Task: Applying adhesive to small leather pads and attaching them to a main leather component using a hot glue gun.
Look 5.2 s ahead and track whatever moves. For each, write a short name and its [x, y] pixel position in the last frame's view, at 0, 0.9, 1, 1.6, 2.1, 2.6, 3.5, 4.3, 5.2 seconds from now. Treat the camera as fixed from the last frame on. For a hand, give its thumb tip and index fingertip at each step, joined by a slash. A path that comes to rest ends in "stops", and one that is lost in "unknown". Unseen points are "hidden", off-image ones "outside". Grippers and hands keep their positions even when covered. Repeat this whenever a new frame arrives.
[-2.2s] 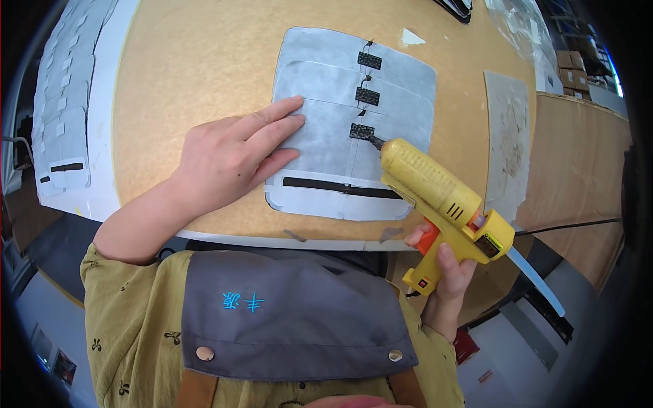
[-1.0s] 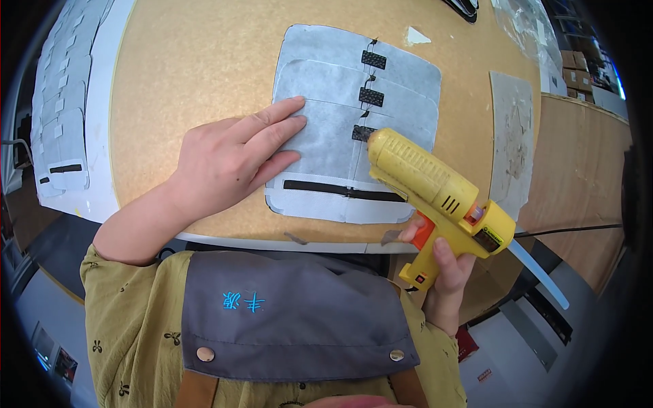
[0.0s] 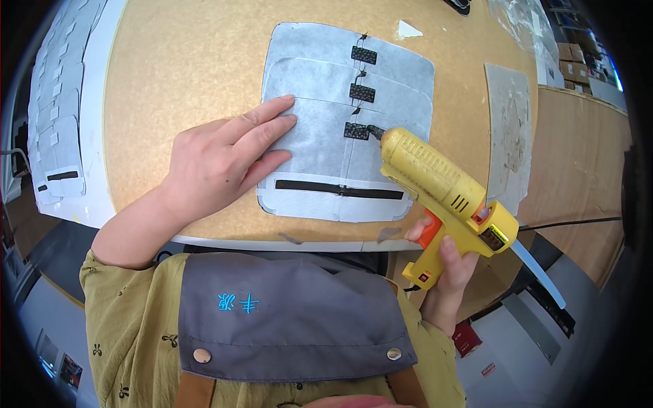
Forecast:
yellow hot glue gun: [447, 200] [448, 203] [448, 204] [448, 208] [444, 200] [443, 201] [439, 205] [525, 166] [514, 155]

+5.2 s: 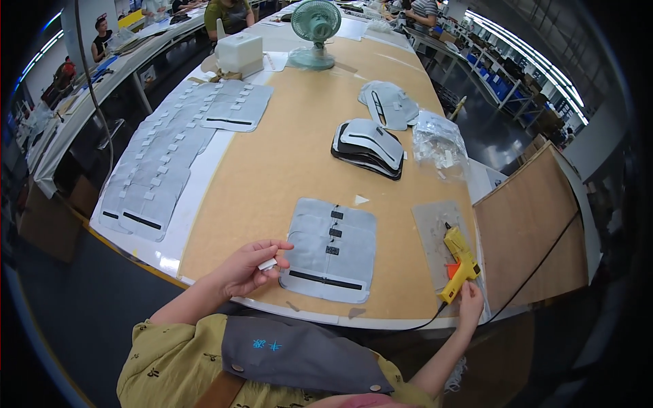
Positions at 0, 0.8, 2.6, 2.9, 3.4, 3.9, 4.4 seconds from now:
small white rectangular pad: hidden hidden [323, 266] [324, 270] [317, 271] [331, 251] [332, 251]
bunch of small white pads: [267, 264] [283, 268] [303, 269] [303, 278] [294, 267] hidden hidden
left hand: [274, 245]/[287, 247] [291, 268]/[304, 258] [310, 261]/[326, 263] [309, 265]/[317, 270] [313, 265]/[313, 271] [314, 254]/[313, 249] [311, 260]/[327, 251]
right hand: [467, 282]/[466, 280] [396, 392]/[329, 368] [330, 274]/[334, 267] [331, 281]/[332, 273] [322, 282]/[327, 275] [336, 253]/[342, 259] [338, 254]/[344, 260]

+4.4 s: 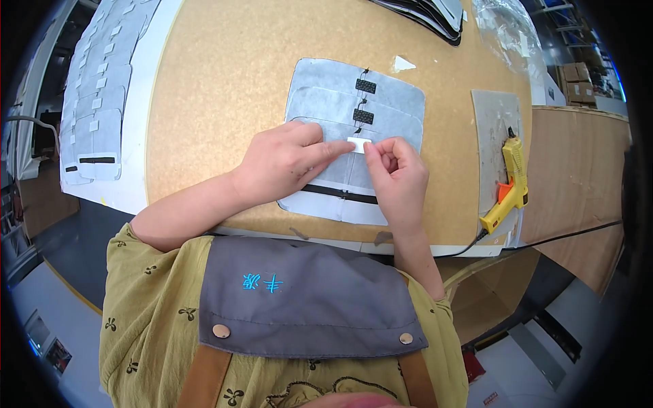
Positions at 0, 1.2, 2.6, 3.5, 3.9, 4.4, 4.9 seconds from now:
left hand: [325, 158]/[352, 148] [327, 167]/[363, 147] [320, 161]/[350, 146] [322, 160]/[348, 143] [319, 163]/[349, 151] [319, 162]/[348, 146] [311, 138]/[322, 115]
right hand: [367, 149]/[376, 159] [369, 176]/[375, 147] [356, 176]/[362, 148] [356, 174]/[365, 144] [358, 176]/[361, 154] [355, 177]/[363, 149] [473, 195]/[492, 193]

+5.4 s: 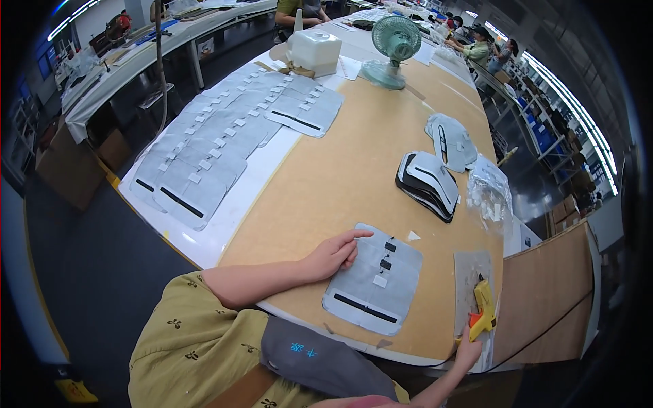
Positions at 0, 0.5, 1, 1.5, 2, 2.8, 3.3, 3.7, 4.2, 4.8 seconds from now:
yellow hot glue gun: [486, 309] [489, 307] [536, 298] [580, 280] [528, 283] [422, 277] stops
left hand: [354, 243]/[370, 234] [364, 265]/[369, 264] [373, 318]/[376, 317] [317, 336]/[307, 334] [289, 309]/[280, 305] [344, 268]/[363, 248] [345, 275]/[361, 250] [345, 275]/[363, 249] unknown
right hand: [466, 326]/[470, 341] [476, 330]/[474, 332] [519, 319]/[517, 308] [565, 292]/[562, 271] [512, 317]/[513, 283] [429, 318]/[425, 301] stops

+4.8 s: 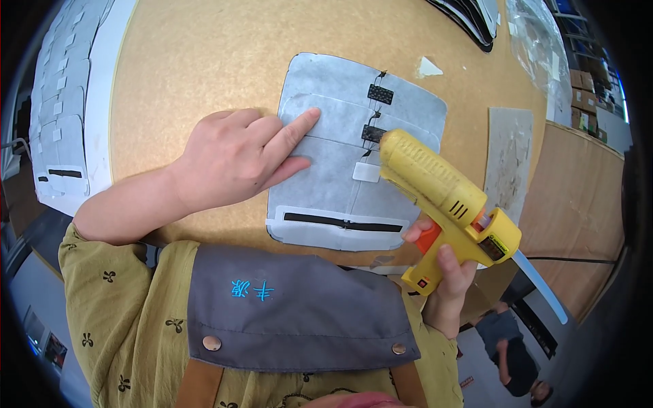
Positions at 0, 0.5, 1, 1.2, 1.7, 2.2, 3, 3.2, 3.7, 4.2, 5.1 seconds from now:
yellow hot glue gun: [447, 205] [452, 207] [449, 214] [447, 213] [444, 212] [451, 217] [448, 206] [453, 209] [452, 210] [451, 212] [451, 218]
right hand: [438, 250]/[434, 206] [444, 249]/[441, 210] [443, 256]/[435, 216] [441, 256]/[433, 214] [438, 254]/[431, 210] [441, 256]/[435, 219] [441, 249]/[432, 211] [448, 248]/[434, 215] [449, 247]/[437, 213] [449, 249]/[432, 222] [440, 258]/[436, 219]

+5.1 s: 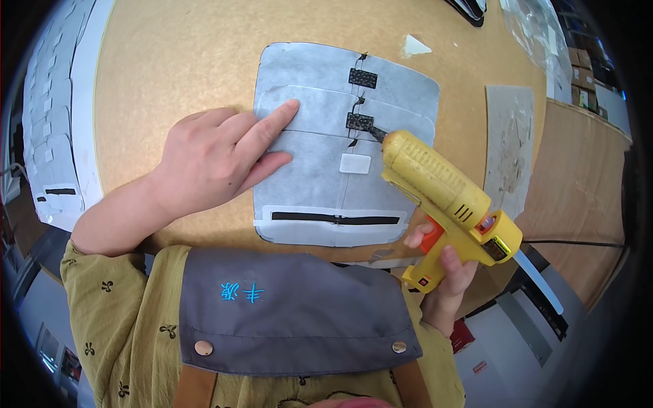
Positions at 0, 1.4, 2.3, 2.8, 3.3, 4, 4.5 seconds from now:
yellow hot glue gun: [451, 208] [451, 205] [451, 206] [455, 202] [469, 218] [515, 202] [515, 214]
bunch of small white pads: hidden hidden hidden hidden hidden [235, 164] [289, 192]
right hand: [441, 252]/[436, 209] [442, 251]/[436, 206] [449, 245]/[431, 217] [452, 241]/[432, 209] [453, 242]/[438, 201] [516, 211]/[507, 189] [508, 235]/[500, 235]

